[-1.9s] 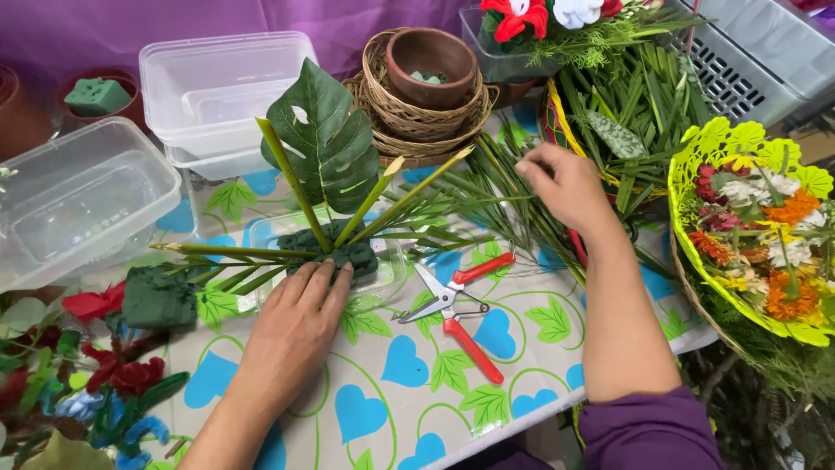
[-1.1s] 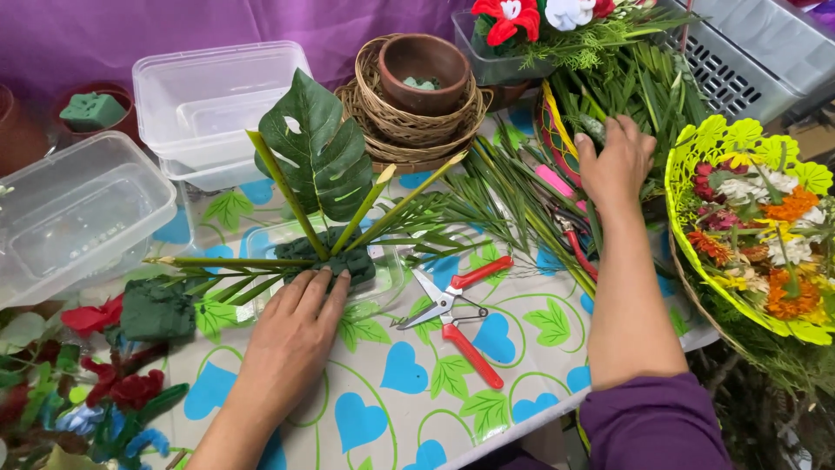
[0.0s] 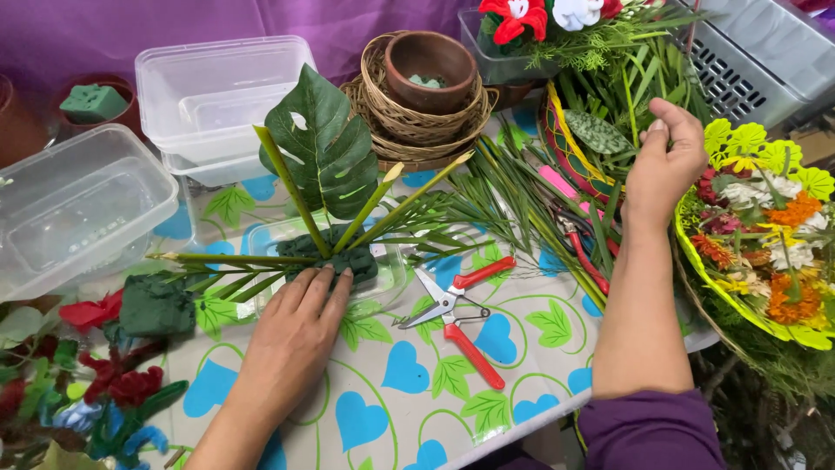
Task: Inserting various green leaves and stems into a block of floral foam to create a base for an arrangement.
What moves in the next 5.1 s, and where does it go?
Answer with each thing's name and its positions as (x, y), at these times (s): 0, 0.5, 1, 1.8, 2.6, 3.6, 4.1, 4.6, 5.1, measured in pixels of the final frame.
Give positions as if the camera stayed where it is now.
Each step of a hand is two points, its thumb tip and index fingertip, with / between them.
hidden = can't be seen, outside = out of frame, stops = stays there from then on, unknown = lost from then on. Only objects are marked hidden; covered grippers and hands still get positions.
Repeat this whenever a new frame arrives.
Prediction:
slender trimmed palm frond: (635, 111) (599, 144) (567, 177) (540, 179) (531, 128) (573, 117) (581, 99) (468, 106) (454, 105)
speckled green leaf: (596, 132) (547, 157) (531, 158) stops
right hand: (660, 125)/(654, 103) (618, 133)/(604, 116) (598, 138)/(585, 133) (540, 190)/(535, 184) (545, 170)/(588, 94) (536, 150)/(529, 146) (518, 140)/(513, 136) (428, 152)/(421, 141) (401, 173)/(397, 166)

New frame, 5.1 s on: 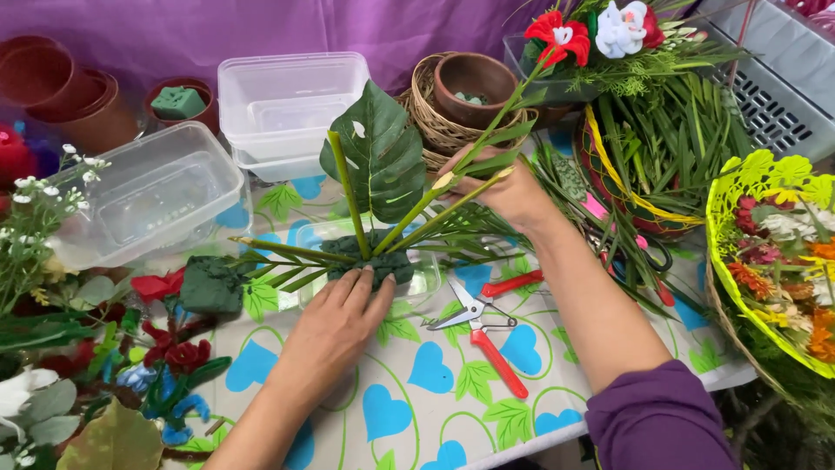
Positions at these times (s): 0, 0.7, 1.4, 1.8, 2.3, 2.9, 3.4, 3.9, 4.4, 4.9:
slender trimmed palm frond: (498, 120) (478, 132) (464, 137) (459, 136) stops
right hand: (444, 180)/(440, 174) (437, 189)/(430, 187) (437, 200)/(426, 188) (432, 200)/(427, 186) (423, 202)/(426, 194) (428, 205)/(422, 198) (447, 178)/(436, 162) (443, 164)/(437, 159) (438, 170)/(431, 170) (437, 177)/(434, 175)

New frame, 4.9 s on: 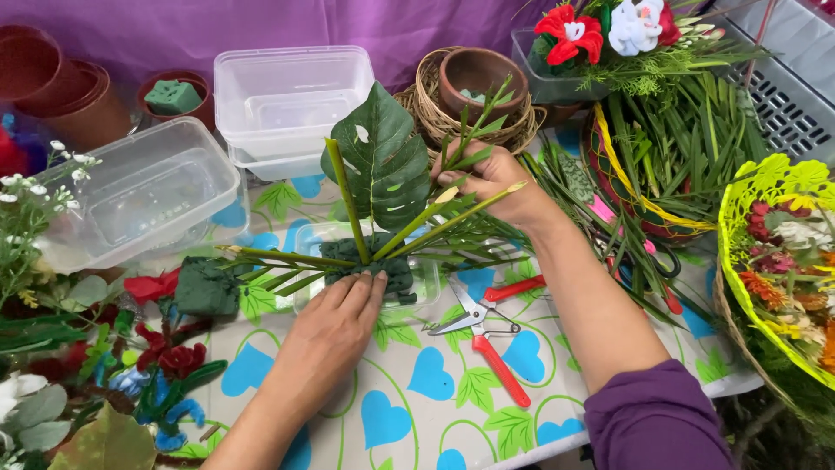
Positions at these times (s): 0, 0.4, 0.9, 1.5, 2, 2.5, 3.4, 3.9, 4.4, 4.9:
trimmed palm frond with broad leaflets: hidden hidden hidden hidden hidden hidden hidden (603, 136) (511, 190) (326, 302)
left hand: (358, 314)/(383, 274) (357, 315)/(382, 275) (357, 315)/(382, 275) (358, 314)/(383, 275) (357, 315)/(383, 276) (360, 314)/(384, 275) (358, 316)/(384, 276) (360, 314)/(383, 276) (380, 322)/(387, 274) (411, 354)/(381, 282)
right hand: (443, 179)/(440, 177) (432, 183)/(435, 182) (428, 188)/(432, 181) (428, 195)/(428, 182) (456, 182)/(441, 171) (509, 208)/(511, 204) (556, 204)/(573, 205) (624, 174)/(631, 168) (548, 240)/(557, 225) (408, 312)/(389, 299)

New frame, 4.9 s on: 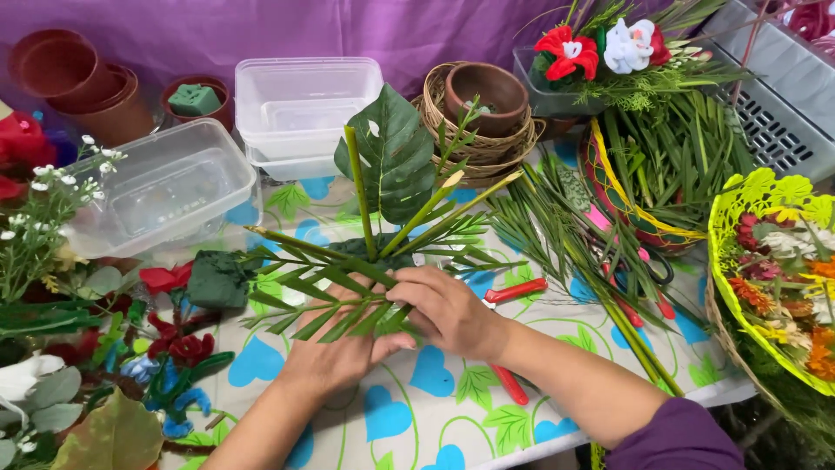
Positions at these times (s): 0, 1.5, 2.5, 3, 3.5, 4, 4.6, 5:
trimmed palm frond with broad leaflets: (333, 295) (317, 277) (62, 297) (138, 153) (270, 166) (247, 156) (218, 144) (232, 156)
left hand: (413, 347)/(385, 278) (367, 287)/(365, 300) (144, 265)/(152, 259) (212, 188)/(233, 191) (297, 209)/(291, 216) (273, 196)/(274, 202) (242, 189)/(234, 158) (261, 199)/(248, 163)
right hand: (411, 306)/(394, 293) (401, 304)/(392, 269) (388, 315)/(375, 294) (388, 315)/(375, 296) (381, 312)/(371, 291) (380, 310)/(370, 290) (394, 298)/(373, 292) (393, 299)/(386, 295)

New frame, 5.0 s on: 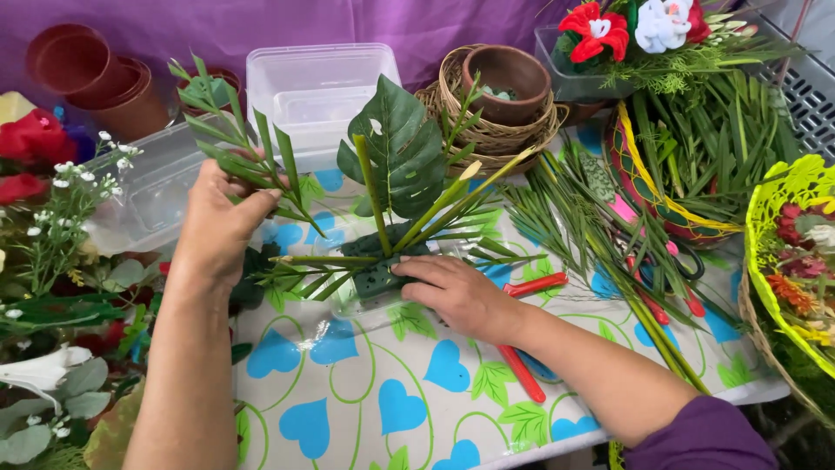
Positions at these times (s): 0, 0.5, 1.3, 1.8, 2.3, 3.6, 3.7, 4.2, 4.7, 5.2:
trimmed palm frond with broad leaflets: (248, 150) (288, 165) (293, 175) (285, 164) (294, 164) (287, 176) (284, 175) (294, 180) stops
left hand: (278, 194)/(264, 158) (317, 208)/(311, 195) (324, 208)/(318, 189) (316, 202)/(312, 188) (321, 206)/(318, 193) (330, 215)/(338, 229) (328, 214)/(335, 229) (331, 214)/(330, 236) (333, 217)/(324, 239) (340, 221)/(327, 240)

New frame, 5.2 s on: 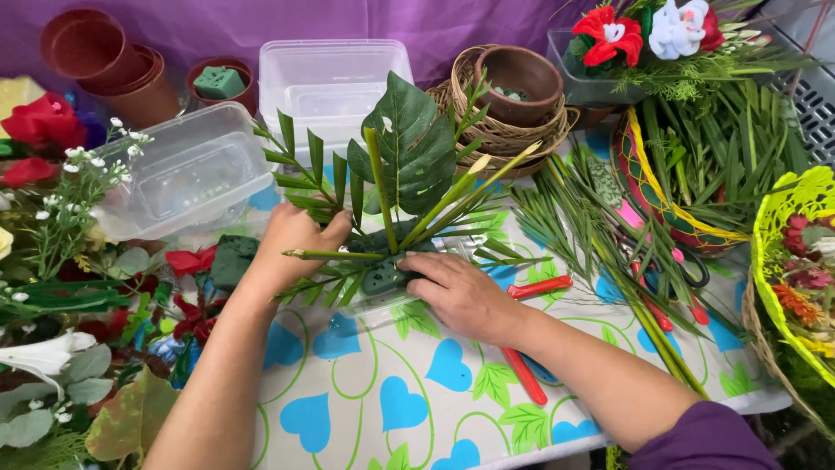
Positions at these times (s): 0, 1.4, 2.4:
trimmed palm frond with broad leaflets: (307, 175) (297, 190) (309, 197)
left hand: (347, 216)/(333, 235) (345, 222)/(344, 228) (354, 231)/(351, 235)

